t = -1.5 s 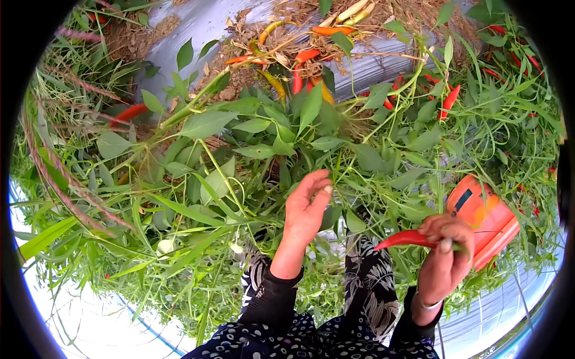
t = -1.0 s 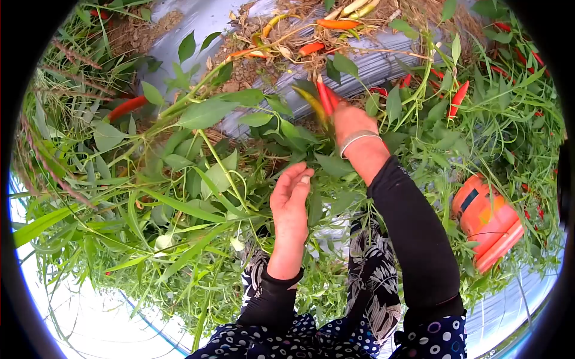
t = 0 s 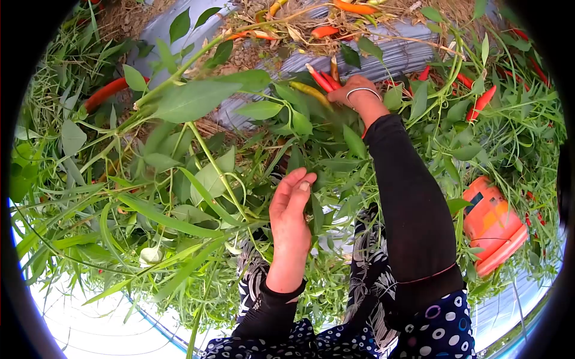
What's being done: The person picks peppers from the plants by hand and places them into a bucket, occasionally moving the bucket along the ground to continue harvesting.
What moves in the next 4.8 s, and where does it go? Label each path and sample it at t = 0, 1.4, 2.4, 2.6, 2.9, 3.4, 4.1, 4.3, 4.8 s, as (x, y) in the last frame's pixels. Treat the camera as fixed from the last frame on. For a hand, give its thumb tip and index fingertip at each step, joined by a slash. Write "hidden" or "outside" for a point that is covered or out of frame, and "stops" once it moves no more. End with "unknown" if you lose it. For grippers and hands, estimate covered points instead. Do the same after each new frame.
bunch of red and orange chili peppers: (366, 133) outside (462, 334) (456, 338) outside (494, 310) hidden hidden hidden
leafy sprig with green and yellow peppers: (325, 104) hidden hidden hidden outside hidden hidden hidden hidden
left hand: (304, 186)/(303, 172) (423, 358)/(483, 271) (452, 357)/(477, 332) (450, 353)/(471, 322) (161, 192)/(183, 179) (91, 288)/(136, 92) unknown

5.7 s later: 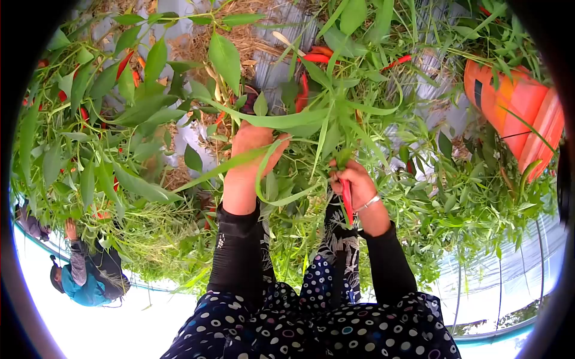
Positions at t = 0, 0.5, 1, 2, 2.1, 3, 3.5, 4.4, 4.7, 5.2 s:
bunch of red chili peppers: (347, 197) (345, 179) (344, 162) (334, 165) (340, 167) (437, 243) (368, 128) (554, 150) hidden hidden
bunch of red chili peppers: hidden hidden hidden (353, 123) (353, 123) (353, 123) (353, 123) (353, 123) (341, 117) (433, 89)
leafy pepper plant branch: (283, 135) (288, 140) (299, 153) (306, 158) (312, 158) (345, 164) (338, 160) (348, 164) (343, 162) (338, 163)
left hand: (286, 138)/(284, 124) (278, 131)/(270, 129) (285, 125)/(280, 108) (312, 123)/(296, 109) (313, 135)/(297, 133) (337, 139)/(333, 142) (336, 149)/(338, 149) (341, 149)/(344, 148) (339, 149)/(340, 149) (335, 153)/(334, 154)
right hand: (342, 174)/(332, 163) (390, 135)/(387, 121) (350, 185)/(345, 172) (325, 167)/(327, 159) (336, 170)/(338, 161) (448, 242)/(442, 238) (364, 160)/(367, 153) unknown

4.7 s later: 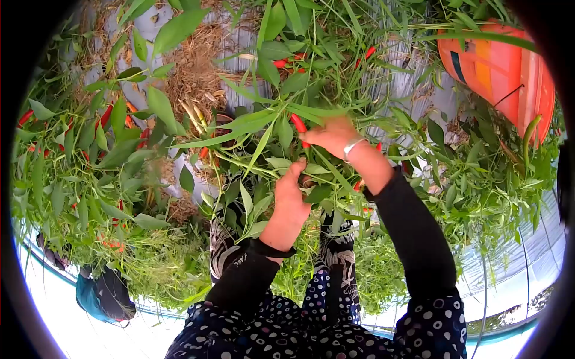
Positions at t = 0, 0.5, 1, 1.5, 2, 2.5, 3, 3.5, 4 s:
bunch of red chili peppers: (300, 127) (391, 72) (331, 93) (329, 206) (322, 132) (381, 115) (328, 103) (391, 103) hidden
leafy pepper plant branch: (310, 172) (305, 174) (298, 158) (311, 164) (310, 172) (308, 173) (307, 173) (306, 168) (317, 170)
left hand: (301, 160)/(306, 159) (299, 165)/(302, 166) (292, 160)/(300, 157) (292, 160)/(301, 158) (296, 168)/(297, 176) (287, 171)/(296, 170) (288, 173)/(298, 171) (293, 168)/(305, 166) (294, 165)/(307, 165)
right hand: (301, 135)/(311, 124) (377, 82)/(376, 74) (347, 98)/(344, 93) (337, 208)/(339, 193) (328, 147)/(331, 135) (373, 128)/(367, 122) (331, 120)/(342, 107) (375, 109)/(376, 108) unknown

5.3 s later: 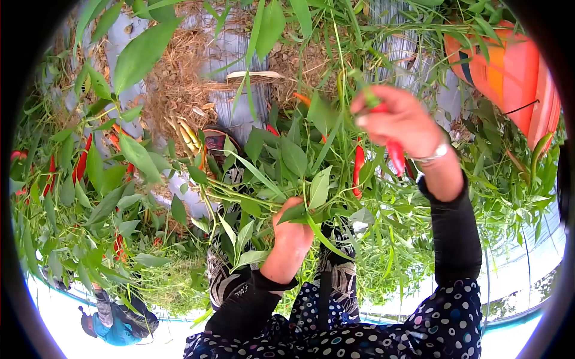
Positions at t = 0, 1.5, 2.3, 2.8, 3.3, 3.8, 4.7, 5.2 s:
bunch of red and orange chili peppers: (392, 144) (449, 324) (522, 301) hidden hidden hidden hidden hidden
leafy pepper plant branch: (307, 197) (265, 254) hidden hidden hidden hidden hidden hidden
left hand: (291, 199)/(302, 201) (214, 279)/(216, 268) (198, 322)/(183, 309) (20, 181)/(35, 132) unknown
right hand: (362, 122)/(354, 112) (450, 324)/(446, 318) (532, 298)/(535, 285) unknown

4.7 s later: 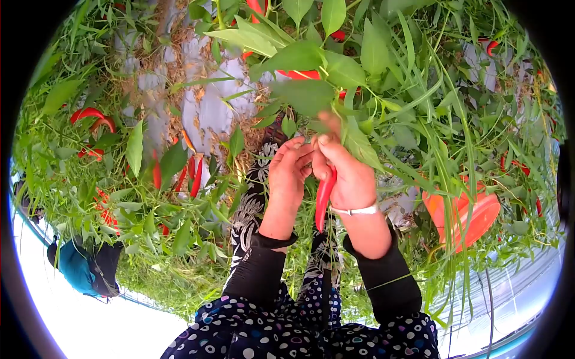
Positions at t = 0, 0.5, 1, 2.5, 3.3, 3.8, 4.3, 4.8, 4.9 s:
bunch of red chili peppers: (324, 196) (314, 124) (366, 261) (429, 174) (348, 216) (373, 215) (407, 251) (369, 226) (381, 229)
leafy pepper plant branch: (301, 67) (303, 74) (299, 85) (299, 85) (278, 142) (294, 150) (305, 176) stops
left hand: (296, 145)/(300, 138) (296, 148)/(302, 142) (307, 150)/(315, 141) (317, 156)/(320, 147) (308, 163)/(299, 147) (292, 144)/(299, 139) (314, 167)/(325, 169) (324, 168)/(335, 169) (323, 168)/(334, 169)
right hand: (323, 139)/(316, 122) (327, 95)/(333, 95) (343, 241)/(330, 211) (437, 159)/(436, 128) (300, 214)/(307, 200) (374, 203)/(375, 196) (433, 244)/(424, 242) (377, 217)/(363, 206) (386, 227)/(373, 210)

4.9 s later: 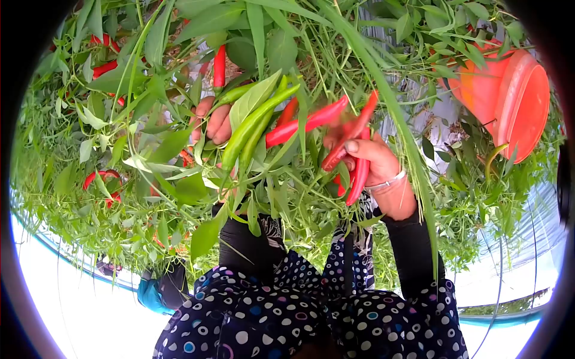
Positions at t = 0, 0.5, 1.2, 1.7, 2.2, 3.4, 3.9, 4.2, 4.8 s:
bunch of red chili peppers: (354, 151) (522, 203) hidden hidden hidden hidden hidden hidden hidden
bunch of red chili peppers: (307, 123) (307, 123) (307, 123) (327, 141) (414, 163) (386, 144) (552, 213) hidden hidden
leafy pepper plant branch: (226, 130) (220, 129) (228, 133) (239, 129) (241, 131) (250, 117) (250, 130) (247, 116) (235, 129)
left hand: (192, 117)/(206, 110) (195, 135)/(208, 128) (202, 122)/(214, 114) (204, 118)/(213, 112) (204, 118)/(215, 121) (224, 141)/(224, 129) (206, 133)/(218, 129) (202, 118)/(217, 118) (240, 126)/(236, 97)
right hand: (352, 144)/(333, 128) (552, 218)/(551, 194) (313, 134)/(299, 77) (365, 124)/(340, 96) (432, 153)/(404, 77) (389, 138)/(394, 107) unknown

